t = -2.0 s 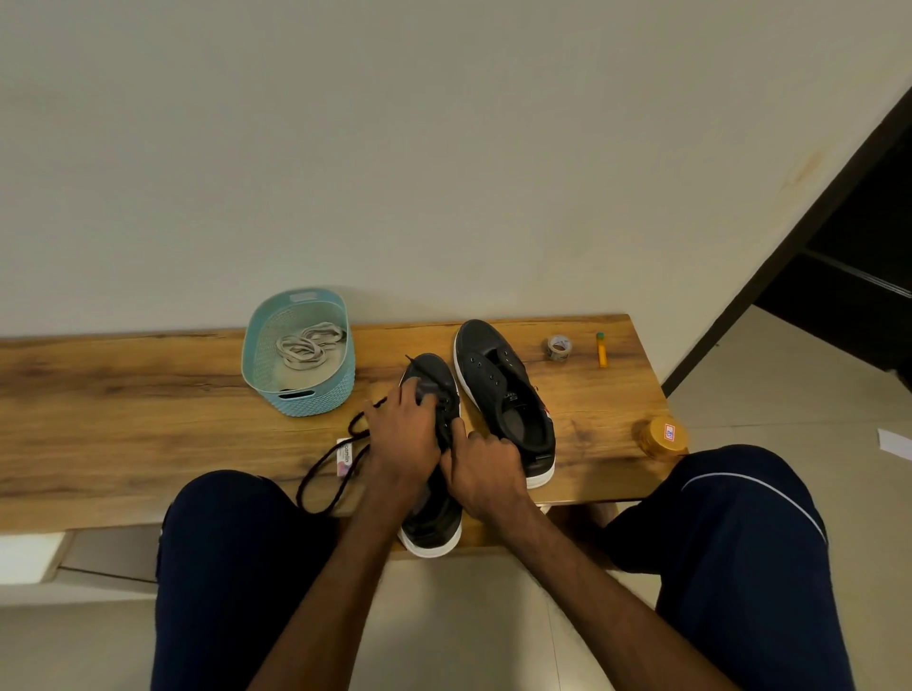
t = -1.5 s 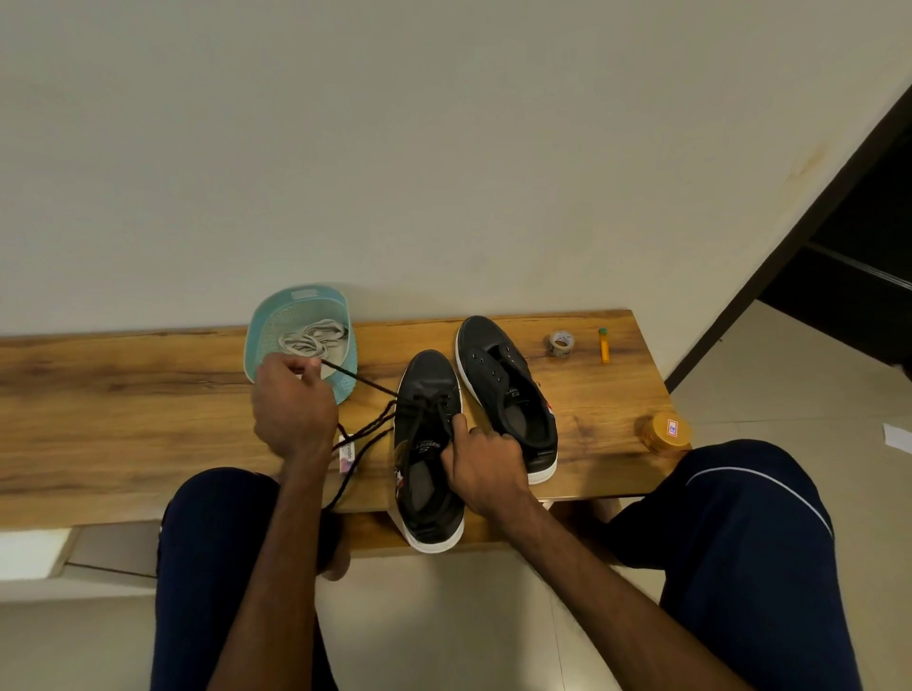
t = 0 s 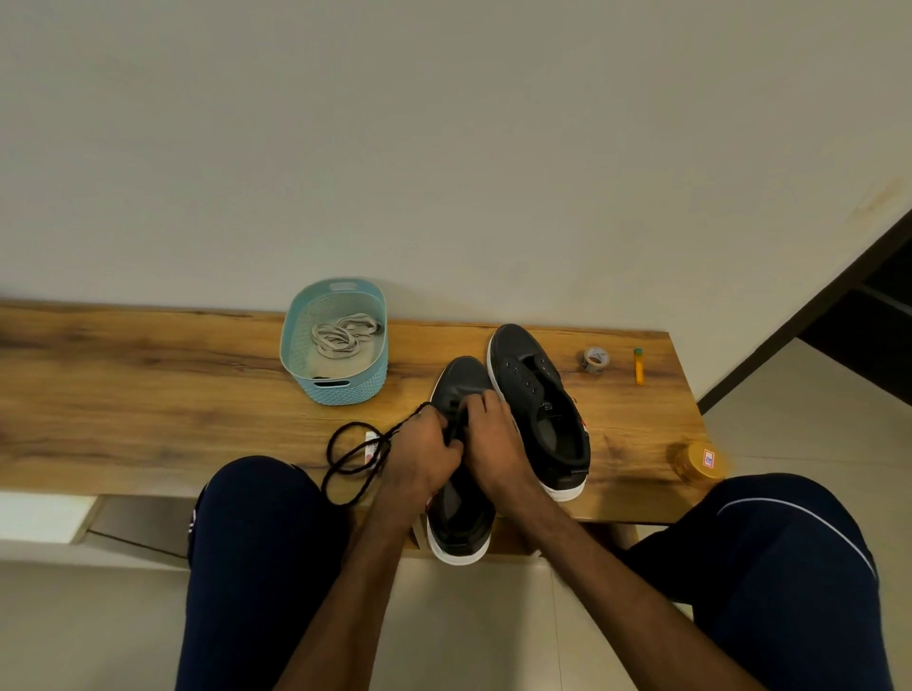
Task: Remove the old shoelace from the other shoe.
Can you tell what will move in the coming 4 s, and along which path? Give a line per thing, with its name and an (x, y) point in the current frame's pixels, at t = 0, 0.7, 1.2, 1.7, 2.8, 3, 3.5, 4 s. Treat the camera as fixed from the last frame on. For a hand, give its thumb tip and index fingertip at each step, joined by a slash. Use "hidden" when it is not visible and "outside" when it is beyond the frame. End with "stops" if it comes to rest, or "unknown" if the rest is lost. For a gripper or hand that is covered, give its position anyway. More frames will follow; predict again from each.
black shoelace: (365, 450) (372, 454) (375, 449) (379, 449) (402, 433) (394, 436) (406, 427) (404, 429)
left hand: (453, 441)/(442, 427) (446, 442)/(431, 434) (450, 442)/(416, 386) (452, 449)/(428, 426) (453, 458)/(426, 430) (454, 459)/(427, 429) (451, 453)/(426, 426) (456, 441)/(426, 420)
right hand: (468, 428)/(462, 408) (467, 408)/(470, 403) (485, 398)/(472, 403) (467, 414)/(471, 409) (544, 369)/(530, 376) (483, 403)/(478, 392) (539, 381)/(534, 378) (484, 408)/(479, 406)

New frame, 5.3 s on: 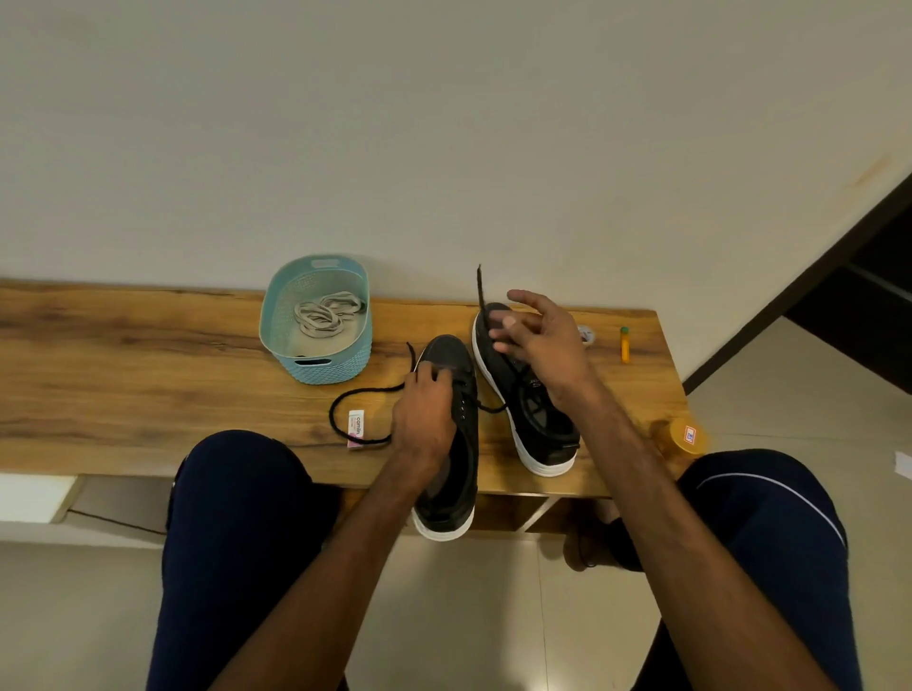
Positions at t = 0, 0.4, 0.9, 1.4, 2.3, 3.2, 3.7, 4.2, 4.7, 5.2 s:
black shoelace: (385, 399) (357, 401) (355, 398) (349, 401) (350, 399) (359, 400) (381, 399) (354, 393) (371, 409) (368, 408)
left hand: (451, 404)/(446, 370) (426, 377)/(427, 375) (440, 378)/(433, 391) (441, 385)/(435, 377) (448, 390)/(441, 385) (450, 391)/(444, 377) (339, 363)/(327, 372) (438, 418)/(412, 410) (440, 424)/(427, 428) (461, 411)/(411, 404)
right hand: (505, 329)/(512, 302) (444, 409)/(465, 403) (449, 415)/(462, 399) (458, 422)/(471, 398) (461, 419)/(475, 395) (462, 419)/(476, 398) (464, 417)/(475, 398) (449, 375)/(445, 365) (480, 358)/(473, 374) (481, 357)/(467, 369)

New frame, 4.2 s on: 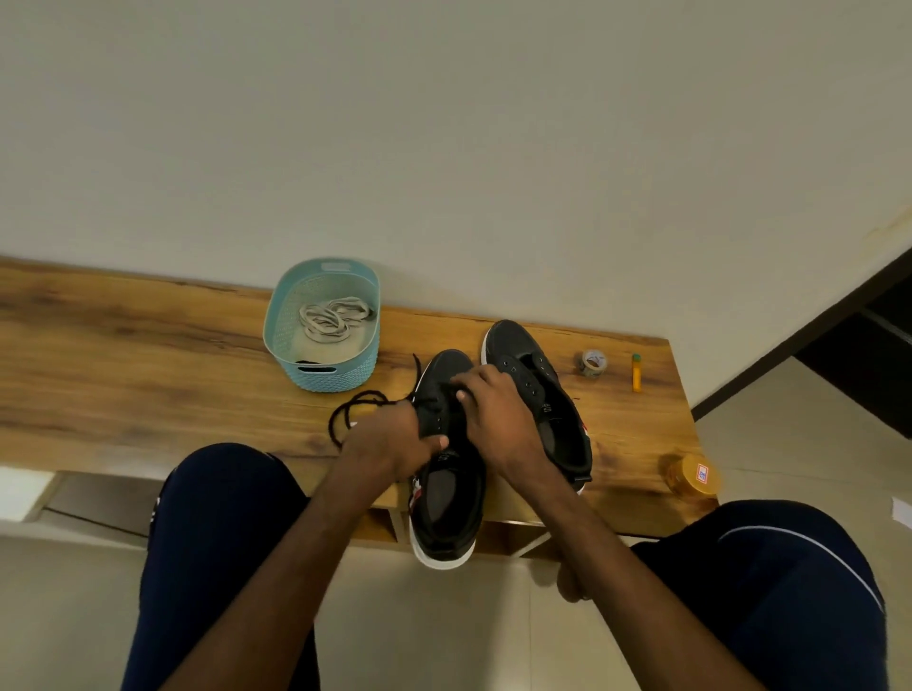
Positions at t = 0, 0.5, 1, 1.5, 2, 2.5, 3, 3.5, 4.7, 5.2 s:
black shoelace: (359, 406) (375, 423) (371, 423) (369, 424) (388, 420) (390, 420) (395, 415) (391, 413) (399, 418) (408, 410)
left hand: (446, 439)/(418, 428) (447, 445)/(432, 448) (470, 434)/(417, 420) (455, 447)/(421, 410) (464, 446)/(423, 430) (457, 442)/(429, 432) (456, 458)/(446, 446) (454, 446)/(433, 441) (456, 460)/(443, 449) (438, 437)/(424, 421)
right hand: (460, 395)/(456, 383) (492, 378)/(483, 394) (494, 377)/(478, 389) (453, 402)/(453, 399) (489, 391)/(482, 382) (462, 412)/(458, 407) (498, 357)/(491, 367) (462, 407)/(459, 408) (529, 298)/(521, 305) (492, 296)/(495, 288)

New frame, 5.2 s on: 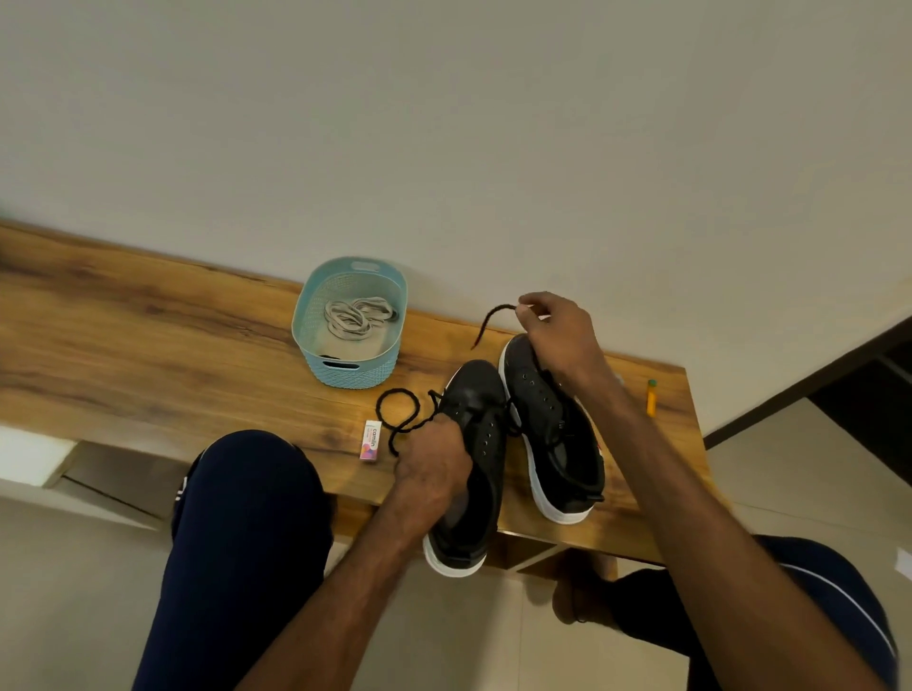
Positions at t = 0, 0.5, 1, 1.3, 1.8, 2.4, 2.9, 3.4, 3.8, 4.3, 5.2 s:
black shoelace: (428, 413) (413, 409) (445, 383) (404, 415) (408, 414) (402, 402) (428, 414) (401, 408) (422, 418) (386, 421) (407, 416)
left hand: (454, 442)/(441, 426) (475, 434)/(474, 401) (465, 376)/(451, 388) (473, 410)/(478, 388) (482, 378)/(482, 388) (481, 408)/(475, 408) (419, 321)/(423, 341) (481, 404)/(478, 404) (427, 351)/(424, 354) (473, 386)/(467, 400) (400, 347)/(391, 354)
right hand: (521, 309)/(523, 302) (474, 465)/(496, 424) (467, 454)/(494, 444) (481, 443)/(507, 415) (498, 439)/(521, 409) (488, 444)/(498, 434) (485, 441)/(509, 418) (486, 445)/(510, 411) (471, 439)/(510, 410) (499, 441)/(503, 427) (494, 442)/(503, 417)

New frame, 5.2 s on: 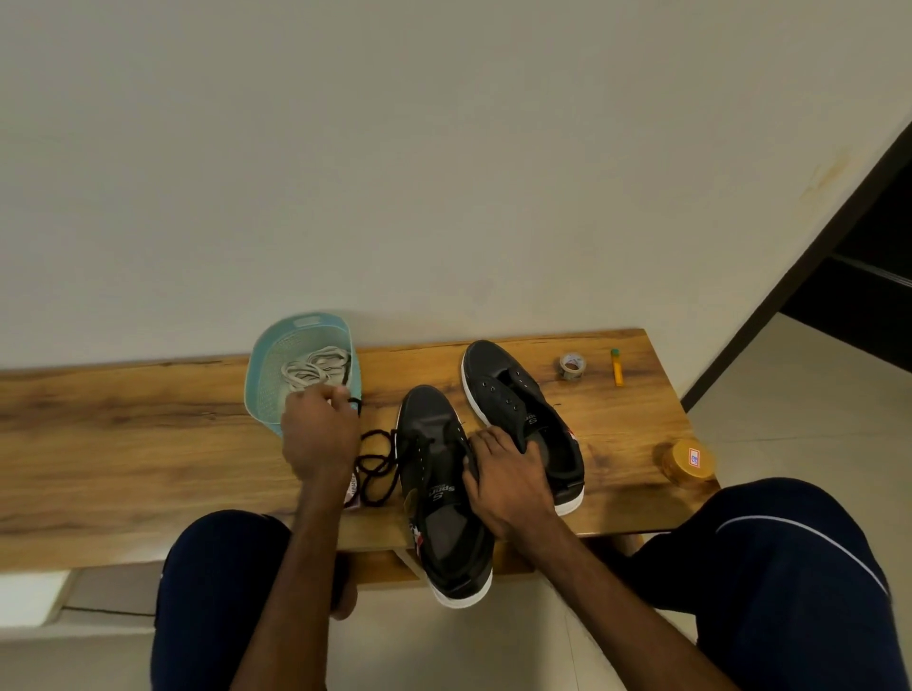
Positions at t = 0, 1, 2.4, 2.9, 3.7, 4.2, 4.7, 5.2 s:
black shoelace: (373, 456) (359, 461) (415, 426) (388, 419) (431, 402) (397, 399) (407, 399) (405, 399)
left hand: (347, 393)/(343, 401) (451, 478)/(384, 459) (448, 477)/(387, 459) (452, 482)/(389, 455) (452, 477)/(386, 453) (453, 479)/(389, 451) (453, 475)/(393, 453) (455, 478)/(398, 451)
right hand: (460, 458)/(469, 430) (425, 425)/(432, 439) (483, 331)/(477, 335) (432, 438)/(434, 424) (477, 377)/(473, 357) (435, 431)/(427, 428) (453, 412)/(440, 390) (444, 421)/(436, 402)

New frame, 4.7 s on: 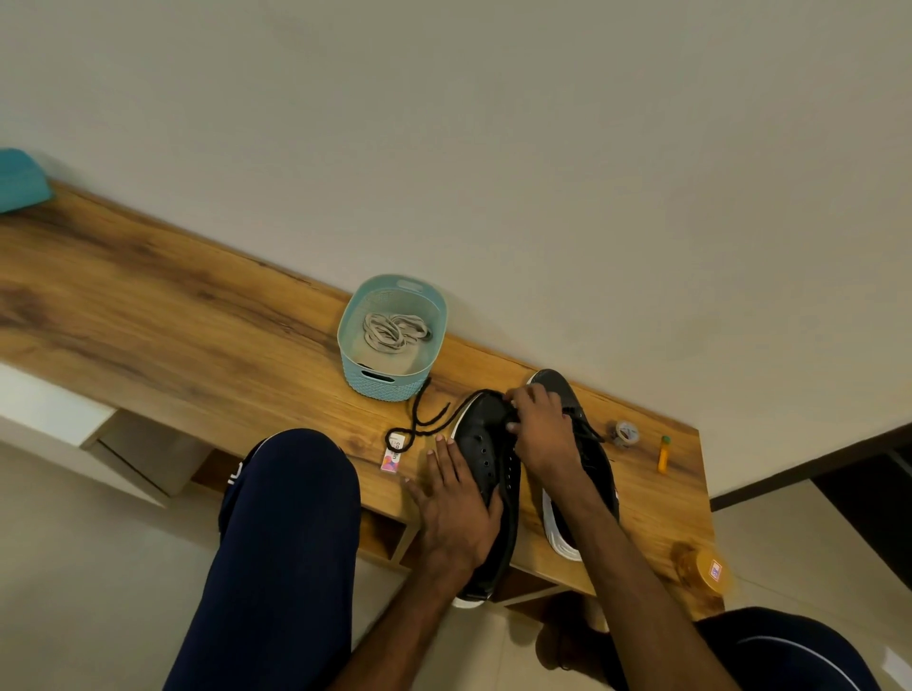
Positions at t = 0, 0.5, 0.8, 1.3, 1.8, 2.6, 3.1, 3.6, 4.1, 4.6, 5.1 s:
black shoelace: (477, 396) (475, 396) (461, 405) (485, 385) (541, 514) (532, 541) (552, 590) (612, 557) (643, 478) (809, 432) (647, 469)
black sneaker with white sole: (486, 492) (486, 489) (494, 478) (534, 494) outside stops
left hand: (499, 485)/(449, 440) (497, 488)/(453, 440) (490, 460)/(458, 423) (504, 433)/(506, 449) (526, 516)/(531, 492) (527, 526)/(551, 516) (562, 555)/(575, 531) (582, 575)/(590, 583) (607, 514)/(598, 491) (709, 449)/(729, 498) (671, 431)/(633, 436)
right hand: (515, 428)/(510, 402) (503, 431)/(501, 411) (525, 388)/(522, 390) (526, 460)/(522, 450) (565, 531)/(564, 513) (542, 546)/(504, 555) (565, 554)/(526, 600) (644, 515)/(600, 496) (634, 469)/(613, 493) (873, 381)/(836, 448) (668, 445)/(640, 528)

